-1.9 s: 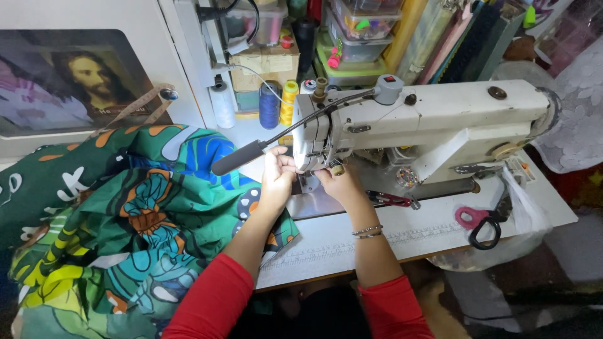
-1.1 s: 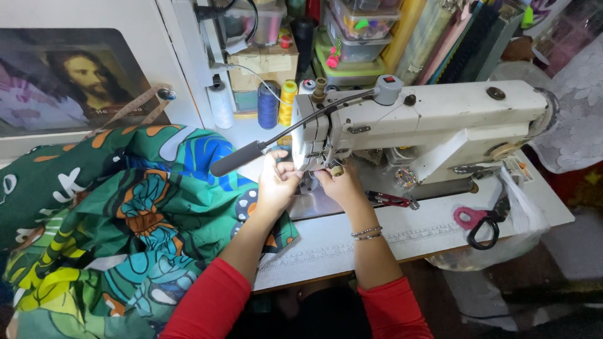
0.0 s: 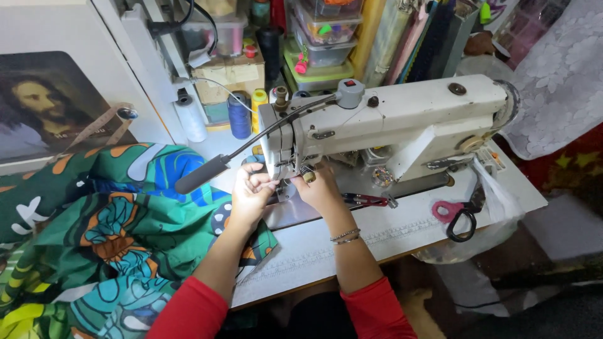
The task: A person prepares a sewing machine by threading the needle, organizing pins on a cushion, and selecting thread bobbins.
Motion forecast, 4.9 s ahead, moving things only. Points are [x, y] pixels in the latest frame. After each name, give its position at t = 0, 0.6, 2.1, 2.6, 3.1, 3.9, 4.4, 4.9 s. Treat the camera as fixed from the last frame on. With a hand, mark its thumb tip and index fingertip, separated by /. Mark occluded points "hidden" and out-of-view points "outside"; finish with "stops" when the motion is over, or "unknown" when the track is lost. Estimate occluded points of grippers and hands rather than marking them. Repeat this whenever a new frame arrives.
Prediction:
right hand: [297, 175]/[299, 163] [290, 179]/[298, 164] [291, 176]/[298, 175] [292, 173]/[300, 179] [291, 174]/[304, 178] [294, 180]/[305, 166] [290, 181]/[301, 165] [296, 184]/[310, 166]

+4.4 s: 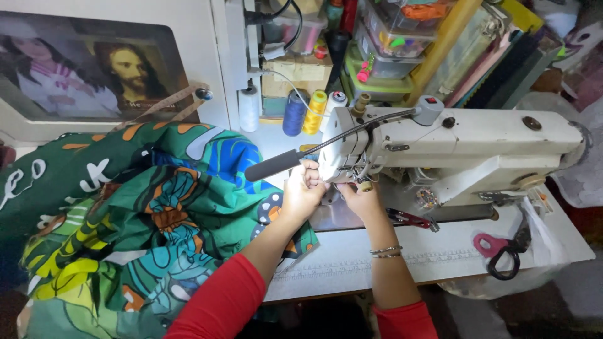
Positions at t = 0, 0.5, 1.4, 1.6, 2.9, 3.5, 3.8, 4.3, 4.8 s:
left hand: [327, 185]/[318, 168] [326, 183]/[318, 166] [326, 183]/[318, 167] [326, 183]/[317, 167] [322, 184]/[312, 170] [323, 184]/[314, 170] [315, 185]/[314, 170] [313, 187]/[316, 172] [301, 183]/[305, 178]
right hand: [336, 184]/[350, 170] [339, 188]/[356, 172] [340, 186]/[352, 189] [337, 188]/[353, 178] [332, 184]/[345, 188] [339, 183]/[352, 170] [334, 185]/[349, 171] [333, 184]/[345, 172] [335, 189]/[342, 184]

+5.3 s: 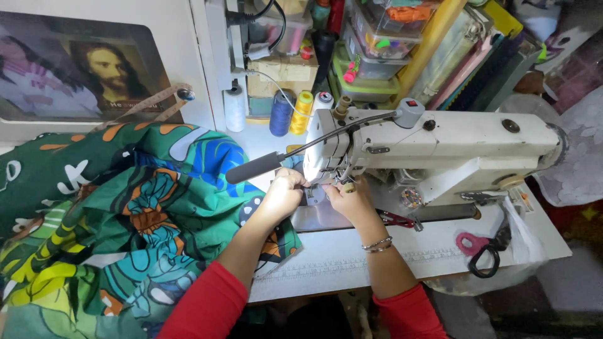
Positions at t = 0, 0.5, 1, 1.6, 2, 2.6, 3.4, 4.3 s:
small red-handled tool: [415, 222] [415, 222] [415, 222] [415, 222] [415, 222] [415, 222] [415, 222] [426, 214]
left hand: [298, 190]/[309, 186] [304, 199]/[316, 189] [300, 200]/[313, 189] [302, 200]/[314, 189] [305, 199]/[310, 186] [314, 188]/[312, 186] [315, 189]/[307, 191] [288, 173]/[288, 162]
right hand: [326, 191]/[336, 182] [323, 185]/[331, 181] [322, 181]/[330, 178] [322, 187]/[334, 174] [327, 190]/[336, 188] [322, 184]/[331, 178] [323, 181]/[334, 189] [433, 217]/[430, 207]

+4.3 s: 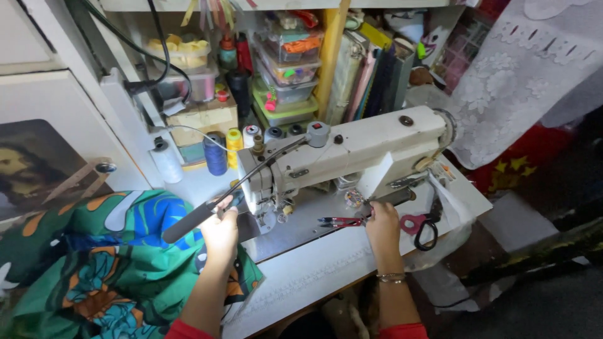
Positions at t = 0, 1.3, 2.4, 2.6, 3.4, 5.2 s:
metal slide plate: [247, 227] [247, 227] [247, 227] [245, 223] [240, 230] [229, 232]
left hand: [233, 209]/[231, 199] [225, 206]/[220, 198] [248, 214]/[249, 204] [262, 239]/[254, 218] [281, 247]/[263, 226] unknown
right hand: [376, 211]/[371, 202] [385, 266]/[381, 259] [309, 237]/[306, 232] [279, 249]/[274, 227] [279, 245]/[275, 225] [263, 257]/[268, 223]

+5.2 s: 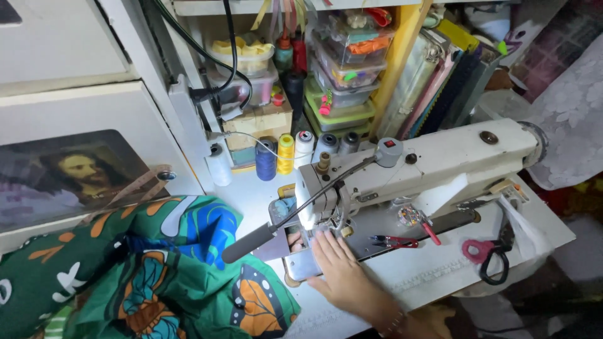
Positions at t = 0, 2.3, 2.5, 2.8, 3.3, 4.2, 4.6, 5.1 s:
metal bobbin case: hidden hidden outside [318, 275] [318, 259] stops
right hand: [307, 278]/[312, 239] [317, 275]/[319, 240] [309, 334]/[306, 277] outside [321, 270]/[318, 244] [327, 265]/[314, 246] [329, 262]/[316, 242] [326, 262]/[320, 246]

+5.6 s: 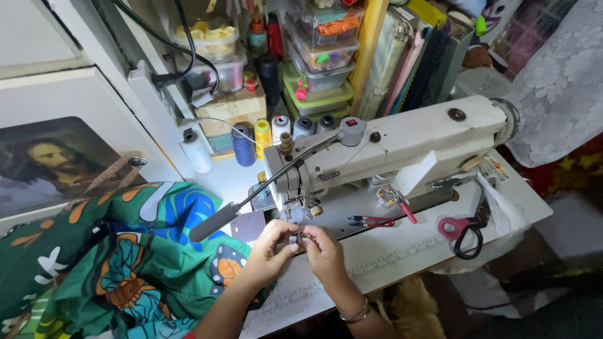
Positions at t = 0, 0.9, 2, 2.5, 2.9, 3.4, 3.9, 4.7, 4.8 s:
metal bobbin case: [294, 239] [294, 242] hidden [325, 208] stops
bobbin with purple thread: [302, 238] [307, 244] [365, 253] [331, 250] [324, 247] [328, 254] [331, 259] [326, 247] [324, 251]
left hand: [298, 245]/[300, 229] [299, 247]/[303, 236] [322, 226]/[336, 205] [329, 256]/[333, 245] [323, 253]/[323, 242] [327, 260]/[327, 250] [330, 265]/[331, 256] [326, 251]/[327, 244] [323, 256]/[324, 248]
right hand: [309, 240]/[302, 231] [322, 251]/[312, 252] [366, 243]/[367, 245] [332, 235]/[332, 244] [349, 239]/[344, 231] [338, 259]/[337, 264] [332, 244]/[332, 255] [364, 225]/[358, 230] [380, 187]/[384, 179]

